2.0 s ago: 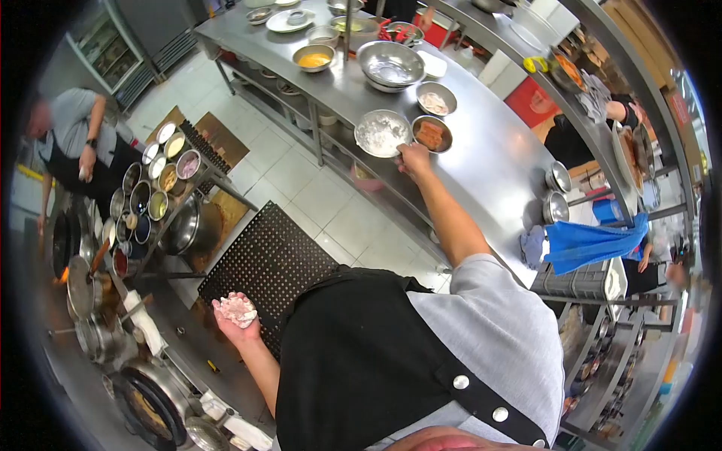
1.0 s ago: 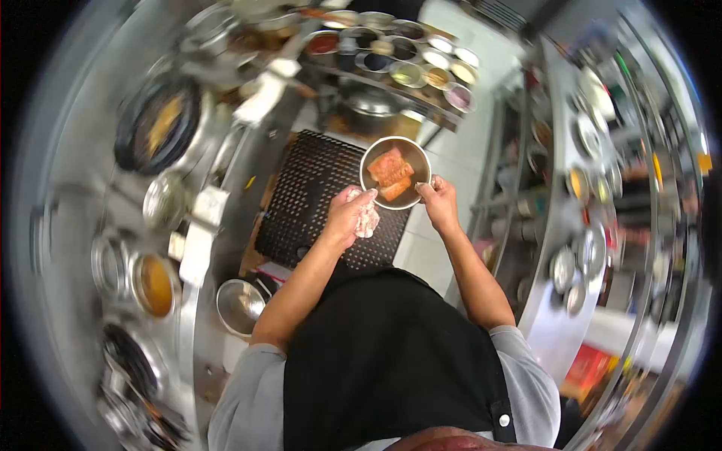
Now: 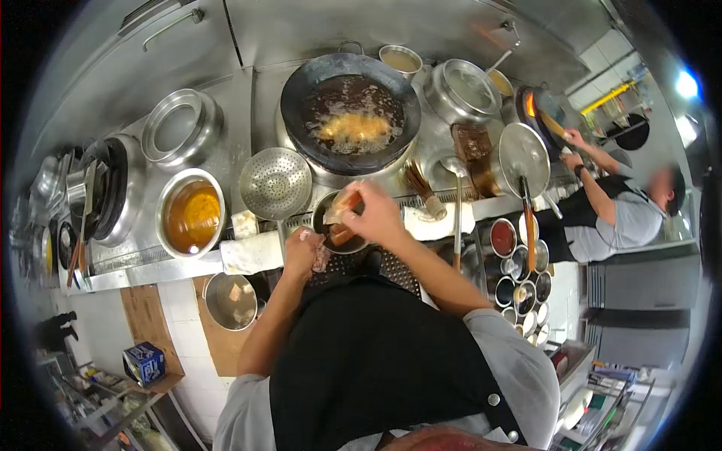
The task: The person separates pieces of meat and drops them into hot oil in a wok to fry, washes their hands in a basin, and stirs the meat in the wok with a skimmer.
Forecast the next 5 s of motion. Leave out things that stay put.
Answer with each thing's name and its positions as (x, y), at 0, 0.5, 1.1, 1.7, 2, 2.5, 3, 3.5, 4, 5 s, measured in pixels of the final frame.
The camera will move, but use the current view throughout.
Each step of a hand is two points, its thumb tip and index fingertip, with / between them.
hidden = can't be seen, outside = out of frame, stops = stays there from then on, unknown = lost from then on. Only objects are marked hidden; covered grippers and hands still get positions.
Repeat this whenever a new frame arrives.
small steel bowl: (341, 222) (349, 209) (375, 258) (341, 209) (353, 243) (347, 221) (349, 248) (427, 258) (396, 305) outside
handful of floured raw meat: (319, 254) (335, 254) (347, 276) (327, 258) (330, 259) (339, 263) (332, 266) (370, 268) (348, 321) outside
pork belly chunk: (344, 204) (397, 97) (385, 106) hidden hidden hidden hidden hidden hidden hidden
pork belly chunk: hidden (335, 215) (366, 233) (376, 93) hidden hidden hidden hidden hidden hidden
pork belly chunk: hidden hidden hidden (337, 217) (347, 229) (366, 150) hidden hidden hidden hidden
pork belly chunk: (342, 237) (350, 225) (371, 262) (343, 227) (350, 240) (352, 228) (342, 232) (389, 245) (376, 113) hidden
left hand: (321, 234)/(314, 238) (326, 232)/(323, 241) (342, 252)/(343, 258) (320, 236)/(316, 245) (329, 237)/(325, 241) (336, 243)/(333, 246) (326, 242)/(323, 249) (373, 245)/(370, 249) (337, 305)/(336, 311) outside
right hand: (345, 206)/(353, 186) (401, 96)/(405, 78) (367, 232)/(366, 222) (371, 81)/(370, 77) (358, 224)/(348, 219) (372, 148)/(365, 136) (355, 188)/(344, 184) (400, 246)/(385, 231) (383, 93)/(381, 79) (308, 409)/(299, 404)

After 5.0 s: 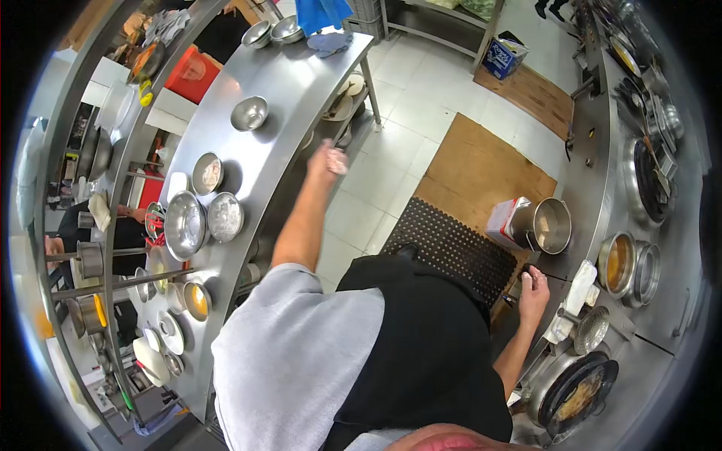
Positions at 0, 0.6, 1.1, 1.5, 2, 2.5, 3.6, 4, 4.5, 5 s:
handful of floured raw meat: (336, 162) (484, 286) (584, 386) (596, 363) (607, 339) (599, 324) (603, 367) (604, 368) (596, 375) (595, 377)
left hand: (329, 136)/(333, 148) (560, 327)/(576, 320) (595, 376)/(593, 382) (603, 398)/(611, 389) (617, 338)/(613, 346) (604, 326)/(602, 327) (605, 370)/(603, 373) (606, 370)/(604, 372) (599, 379)/(598, 382) (599, 380)/(596, 385)
right hand: (528, 273)/(531, 265) (574, 321)/(574, 297) (589, 396)/(593, 390) (601, 392)/(607, 381) (618, 364)/(613, 356) (588, 343)/(587, 341) (603, 378)/(603, 375) (602, 386)/(600, 385) (592, 395)/(594, 388) (591, 389)/(593, 386)

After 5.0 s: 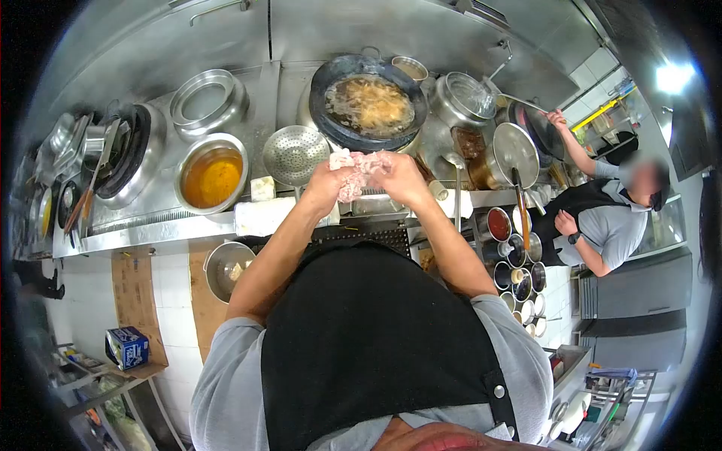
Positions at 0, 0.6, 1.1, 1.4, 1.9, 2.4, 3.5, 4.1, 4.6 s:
handful of floured raw meat: (354, 174) (340, 170) (333, 167) (324, 170) (326, 167) (355, 167) (340, 170) (356, 163) (356, 158)
floured meat slice: hidden (386, 159) (373, 115) (367, 88) hidden hidden hidden hidden hidden
left hand: (356, 164)/(362, 157) (342, 157)/(352, 147) (339, 159)/(340, 154) (331, 160)/(330, 160) (334, 164)/(335, 159) (358, 151)/(363, 150) (345, 159)/(331, 138) (359, 156)/(363, 150) (360, 158)/(358, 154)
right hand: (372, 167)/(367, 162) (379, 155)/(377, 156) (372, 112)/(375, 113) (361, 88)/(364, 90) (361, 140)/(359, 143) (373, 151)/(368, 150) (360, 126)/(358, 127) (380, 138)/(377, 135) (365, 154)/(367, 157)

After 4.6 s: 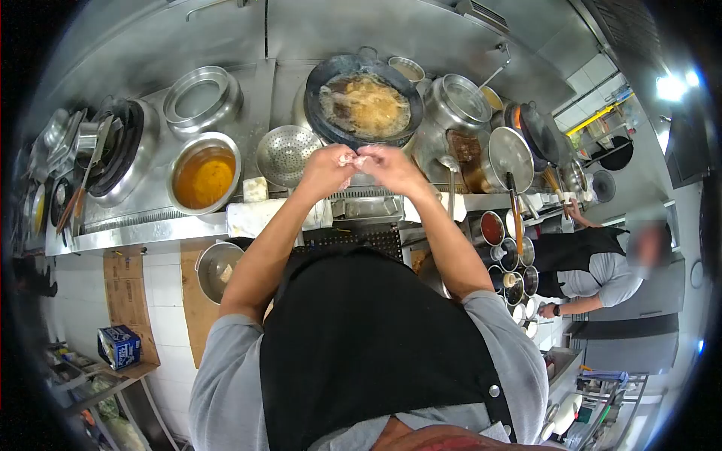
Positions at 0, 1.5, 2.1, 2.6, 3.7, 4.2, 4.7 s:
handful of floured raw meat: (351, 162) (296, 203) (307, 172) (351, 169) (344, 175) (321, 186) (327, 166)
floured meat slice: hidden hidden hidden hidden (372, 152) (387, 127) hidden
left hand: (355, 162)/(353, 158) (292, 191)/(295, 188) (310, 157)/(310, 158) (351, 166)/(352, 161) (347, 158)/(351, 157) (318, 169)/(320, 169) (314, 150)/(321, 149)
right hand: (360, 158)/(362, 161) (369, 112)/(363, 106) (323, 169)/(315, 155) (375, 155)/(370, 146) (378, 148)/(367, 143) (387, 113)/(383, 118) (352, 143)/(345, 141)

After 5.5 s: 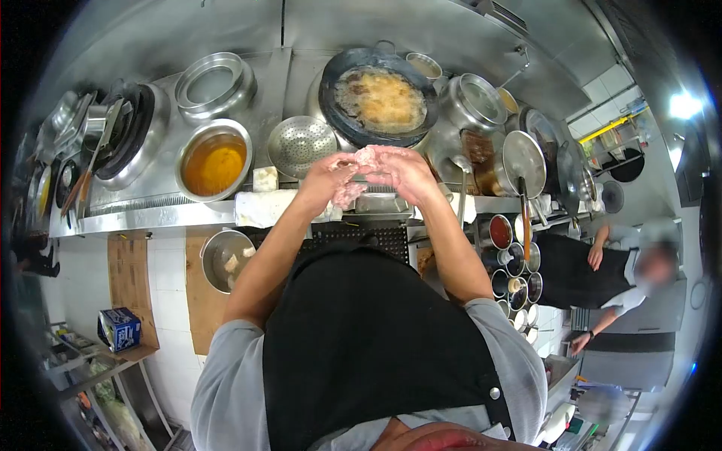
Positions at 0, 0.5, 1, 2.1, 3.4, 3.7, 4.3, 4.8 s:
handful of floured raw meat: (354, 176) (350, 158) (334, 161) (349, 169) (346, 223) (346, 221) (368, 207) (383, 188)
floured meat slice: hidden (373, 132) (364, 110) hidden hidden hidden hidden hidden
left hand: (354, 162)/(359, 157) (347, 136)/(352, 140) (332, 140)/(334, 146) (351, 165)/(353, 162) (346, 207)/(344, 204) (344, 206)/(342, 202) (373, 195)/(372, 195) (384, 183)/(385, 176)
right hand: (381, 151)/(370, 149) (367, 143)/(363, 135) (364, 107)/(362, 103) (365, 166)/(361, 160) (405, 222)/(400, 219) (412, 221)/(407, 216) (400, 222)/(397, 228) (389, 190)/(382, 195)

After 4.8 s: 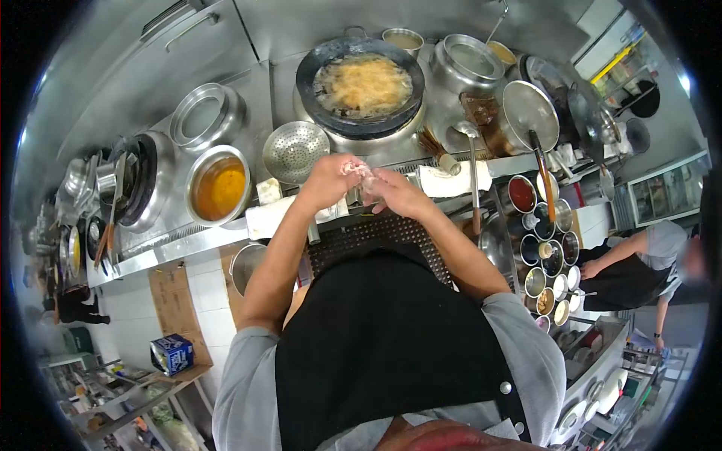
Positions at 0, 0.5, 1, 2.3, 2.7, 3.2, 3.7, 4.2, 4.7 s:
handful of floured raw meat: (361, 178) (343, 170) (331, 159) (361, 174) (365, 177) (327, 174) (333, 158) (321, 165) (291, 154)
floured meat slice: hidden hidden hidden hidden hidden (398, 154) (352, 149) (360, 98) hidden
left hand: (360, 173)/(361, 165) (336, 159)/(337, 156) (334, 147)/(339, 146) (362, 170)/(361, 164) (365, 170)/(365, 168) (331, 159)/(336, 159) (337, 146)/(339, 144) (318, 145)/(323, 150) (286, 145)/(281, 142)
right hand: (367, 179)/(364, 184) (350, 164)/(340, 165) (356, 152)/(350, 155) (370, 174)/(376, 176) (381, 164)/(375, 173) (398, 157)/(386, 145) (351, 153)/(349, 150) (362, 100)/(362, 102) (298, 156)/(292, 147)

